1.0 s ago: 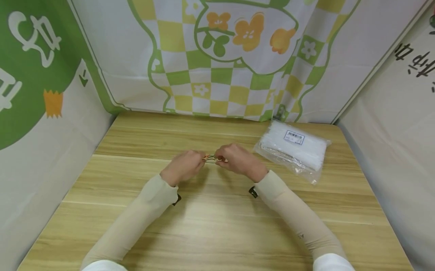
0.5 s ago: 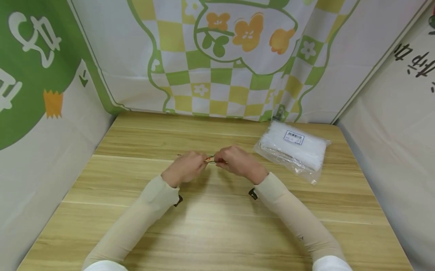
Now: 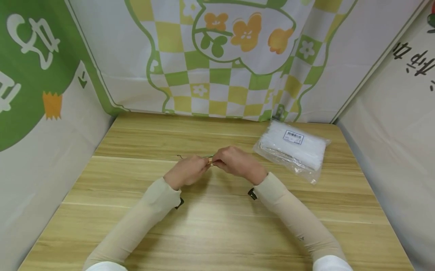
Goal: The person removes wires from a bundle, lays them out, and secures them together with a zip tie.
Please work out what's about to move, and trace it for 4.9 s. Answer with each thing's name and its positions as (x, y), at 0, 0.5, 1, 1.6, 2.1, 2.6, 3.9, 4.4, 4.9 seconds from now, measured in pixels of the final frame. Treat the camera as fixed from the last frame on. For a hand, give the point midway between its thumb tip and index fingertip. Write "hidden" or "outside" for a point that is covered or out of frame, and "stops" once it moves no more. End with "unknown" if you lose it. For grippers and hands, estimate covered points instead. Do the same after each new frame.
orange wire: (204, 163) (202, 165) (202, 166) (193, 168) (184, 166) (176, 165) (170, 156) (171, 159) (168, 160)
left hand: (202, 167) (195, 170) (195, 170) (189, 171) (184, 165) (174, 170) (165, 162) stops
right hand: (208, 164) (221, 159) (218, 162) (235, 155) (246, 155) (251, 157) (252, 157) (251, 157) (248, 159)

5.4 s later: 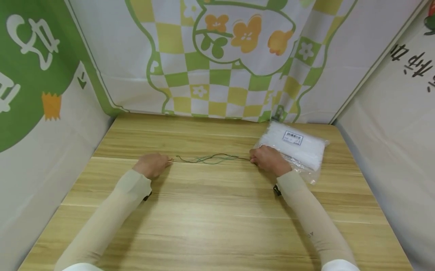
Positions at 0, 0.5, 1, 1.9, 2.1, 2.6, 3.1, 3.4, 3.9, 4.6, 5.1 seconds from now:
orange wire: (170, 160) (163, 159) (171, 159) (192, 161) (194, 164) (204, 170) (214, 171) (215, 172) (214, 173) (214, 168) (211, 168)
yellow wire: hidden hidden hidden hidden hidden hidden (212, 172) (209, 172) (203, 172) (196, 172) (186, 172)
left hand: (163, 166) (158, 165) (168, 162) (186, 166) (189, 168) (199, 173) (206, 175) (210, 175) (209, 175) (191, 176) (179, 175)
right hand: (246, 161) (245, 161) (246, 161) (232, 164) (229, 165) (220, 167) (213, 171) (214, 173) (213, 175) (227, 167) (232, 166)

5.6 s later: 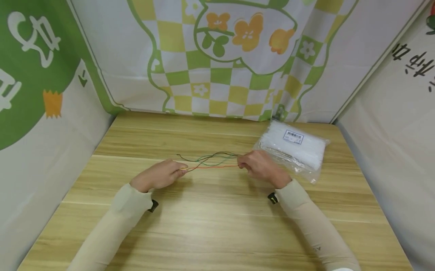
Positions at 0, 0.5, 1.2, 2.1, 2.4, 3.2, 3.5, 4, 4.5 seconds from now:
orange wire: (212, 167) (211, 170) (211, 168) (217, 160) (216, 164) (216, 163) (215, 163) (217, 158) (217, 153)
yellow wire: (184, 169) (184, 168) (180, 171) (171, 168) (172, 165) (186, 161) (182, 153) (188, 158) (193, 160)
left hand: (180, 174) (182, 171) (176, 175) (168, 174) (169, 171) (181, 165) (179, 155) (183, 164) (187, 166)
right hand: (238, 165) (230, 171) (237, 165) (253, 159) (250, 161) (243, 162) (241, 163) (242, 158) (242, 155)

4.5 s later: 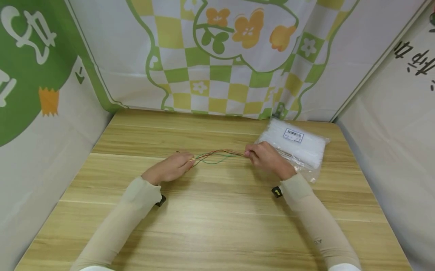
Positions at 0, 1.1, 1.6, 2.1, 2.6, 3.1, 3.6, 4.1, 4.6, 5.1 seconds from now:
yellow wire: (192, 159) (195, 156) (190, 157) (189, 155) (189, 153) (198, 159) (206, 161) (216, 166) (217, 167) (217, 170)
left hand: (186, 165) (190, 161) (183, 161) (184, 157) (182, 156) (192, 164) (201, 165) (207, 169) (212, 170) (212, 170)
right hand: (241, 154) (240, 155) (241, 157) (238, 157) (240, 155) (231, 159) (219, 164) (214, 167) stops

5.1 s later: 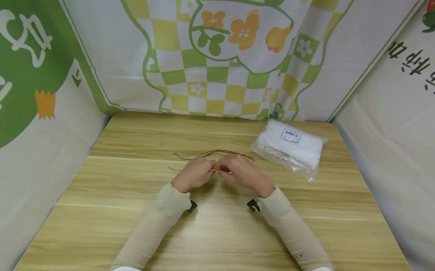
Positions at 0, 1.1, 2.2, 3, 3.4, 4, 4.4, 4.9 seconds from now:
yellow wire: (215, 171) (220, 159) (219, 160) (217, 160) (217, 158) (212, 156) stops
left hand: (210, 171) (196, 165) (188, 165) (177, 160) (174, 160) (172, 163) (177, 166) (177, 163)
right hand: (211, 171) (236, 158) (237, 161) (245, 159) (243, 159) (234, 158) stops

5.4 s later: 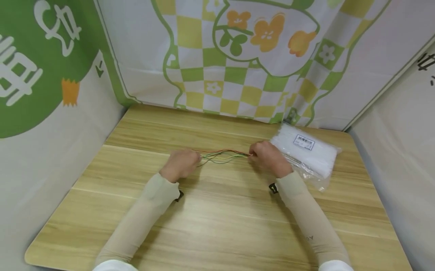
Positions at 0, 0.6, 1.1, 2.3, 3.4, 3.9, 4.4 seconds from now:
white wire: hidden (218, 163) (224, 164) stops
left hand: (193, 163) (209, 168) (217, 168) (216, 171) (201, 165) (201, 165) (198, 163)
right hand: (243, 158) (227, 165) (220, 166) (223, 168) (247, 162) (251, 162) (251, 160)

